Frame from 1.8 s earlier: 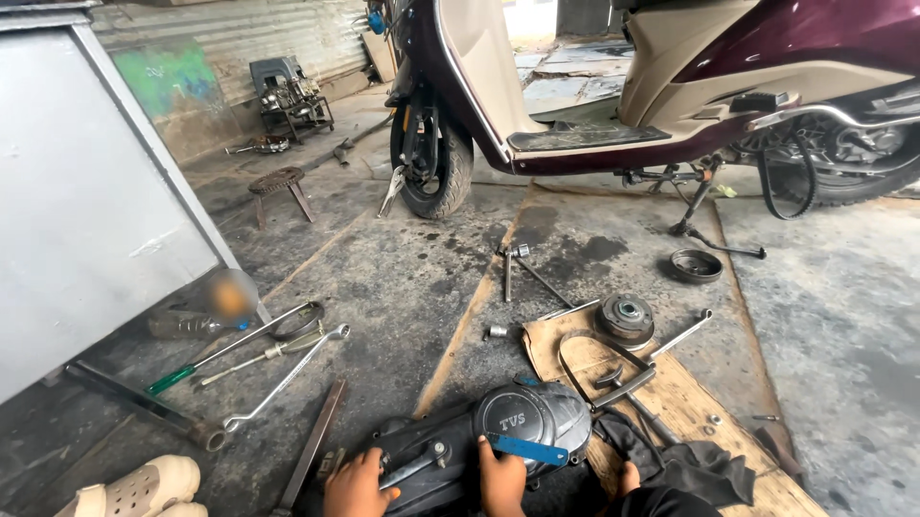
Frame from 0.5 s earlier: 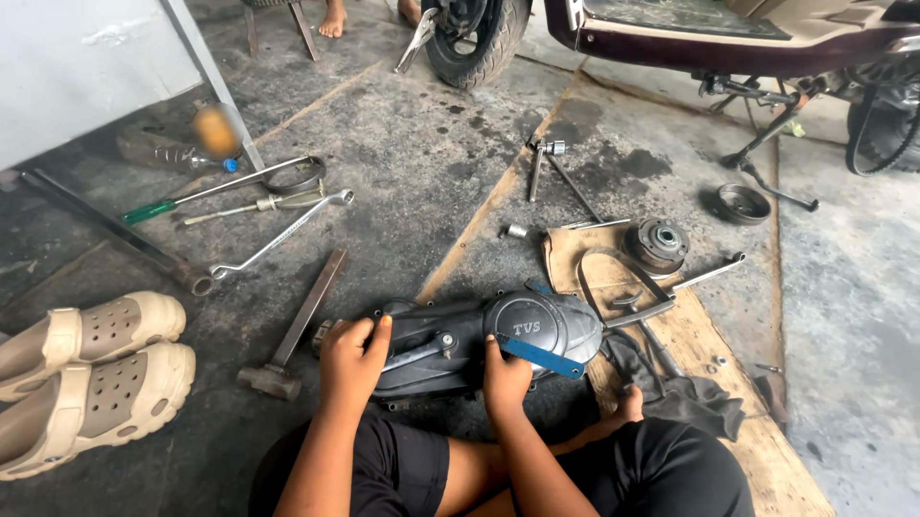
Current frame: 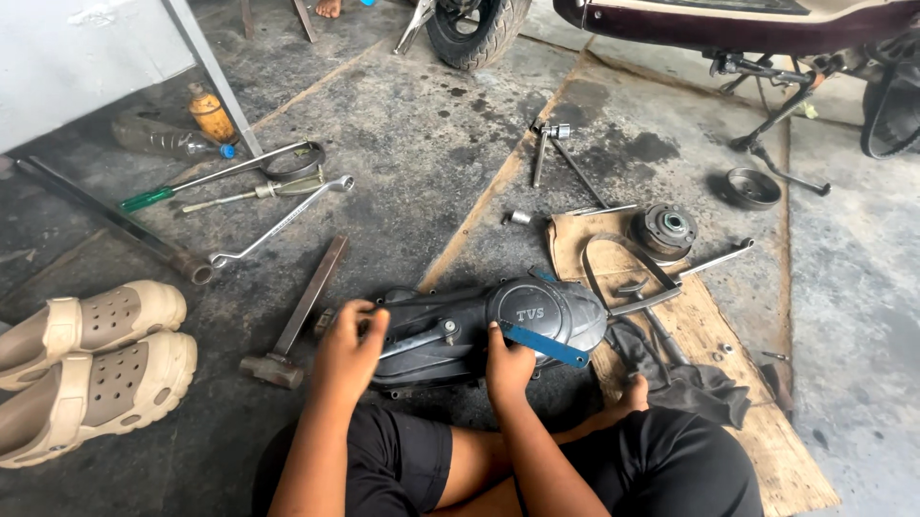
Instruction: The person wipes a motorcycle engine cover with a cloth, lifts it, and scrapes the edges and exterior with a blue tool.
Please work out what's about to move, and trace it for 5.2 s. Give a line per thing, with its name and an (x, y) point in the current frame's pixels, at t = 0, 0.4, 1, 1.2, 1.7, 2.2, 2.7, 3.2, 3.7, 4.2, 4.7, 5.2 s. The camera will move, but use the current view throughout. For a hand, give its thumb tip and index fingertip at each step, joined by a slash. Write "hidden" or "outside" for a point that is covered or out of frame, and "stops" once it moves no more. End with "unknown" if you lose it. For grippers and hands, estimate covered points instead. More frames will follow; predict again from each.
metal kick-start lever: (407, 345) (418, 347) (401, 352) (399, 350) (421, 348) (407, 354) (404, 350) (427, 344) (398, 349) (401, 344) (423, 344) (403, 352)
left hand: (386, 314)/(366, 305) (433, 366)/(392, 325) (360, 295)/(380, 335) (276, 305)/(343, 318) (405, 302)/(390, 313) (355, 308)/(353, 337) (290, 319)/(310, 311) (452, 311)/(436, 297) (409, 304)/(375, 330) (409, 306)/(389, 309) (424, 320)/(393, 324) (374, 324)/(349, 332)
right hand: (495, 326)/(493, 340) (489, 324)/(494, 326) (499, 319)/(495, 329) (502, 315)/(497, 324) (497, 319)/(495, 328) (503, 315)/(500, 322) (504, 314)/(502, 320) (501, 313)/(497, 322) stops

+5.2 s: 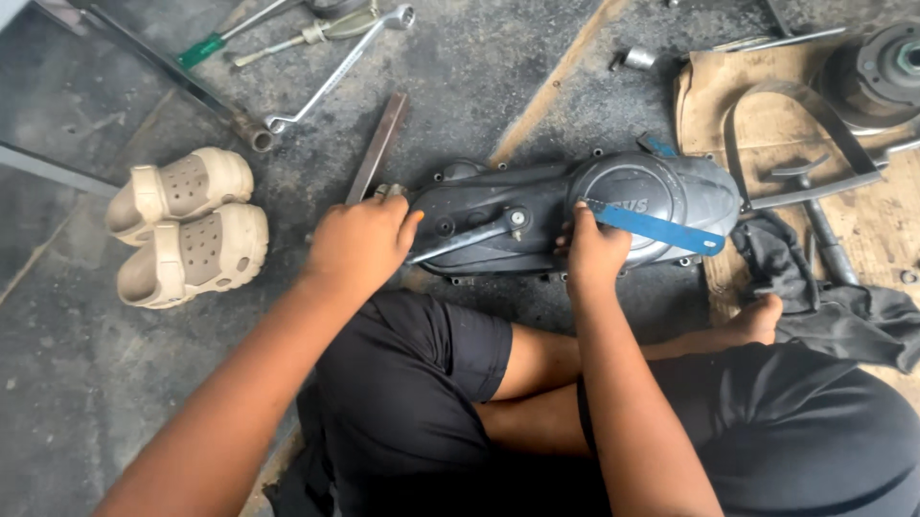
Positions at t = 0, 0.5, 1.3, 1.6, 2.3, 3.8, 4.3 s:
metal kick-start lever: (456, 243) (454, 243) (455, 248) (451, 251) (438, 255) stops
left hand: (420, 209)/(394, 217) (397, 221)/(362, 185) (381, 227)/(355, 225) (387, 223)/(342, 215) (398, 239)/(369, 227) (401, 241)/(379, 231) (395, 238)/(382, 229)

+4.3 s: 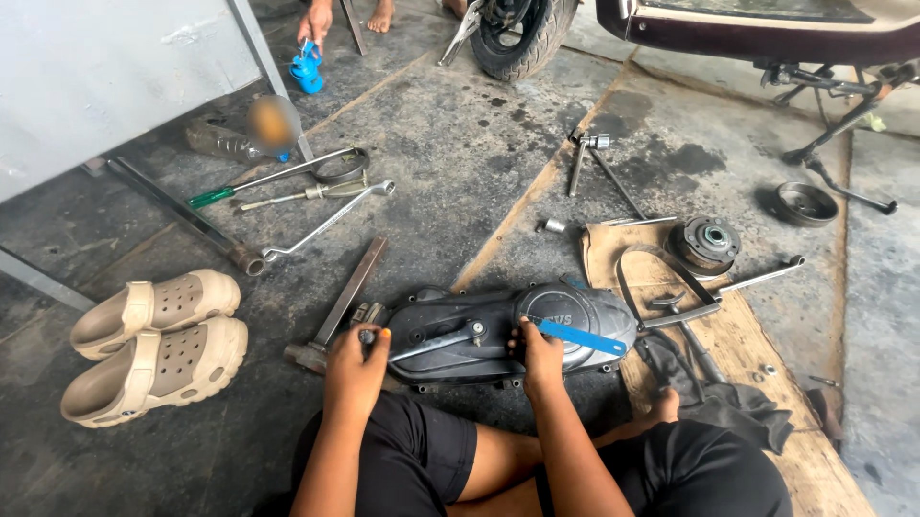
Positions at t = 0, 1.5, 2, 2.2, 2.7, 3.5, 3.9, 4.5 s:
metal kick-start lever: (425, 346) (437, 352) (437, 352) (443, 349) (463, 341) (438, 356) (429, 353) (429, 353)
left hand: (389, 334)/(375, 329) (399, 294)/(400, 325) (414, 292)/(406, 310) (438, 294)/(416, 296) (463, 314)/(432, 318) (408, 309)/(403, 329) (543, 453)/(580, 423) unknown

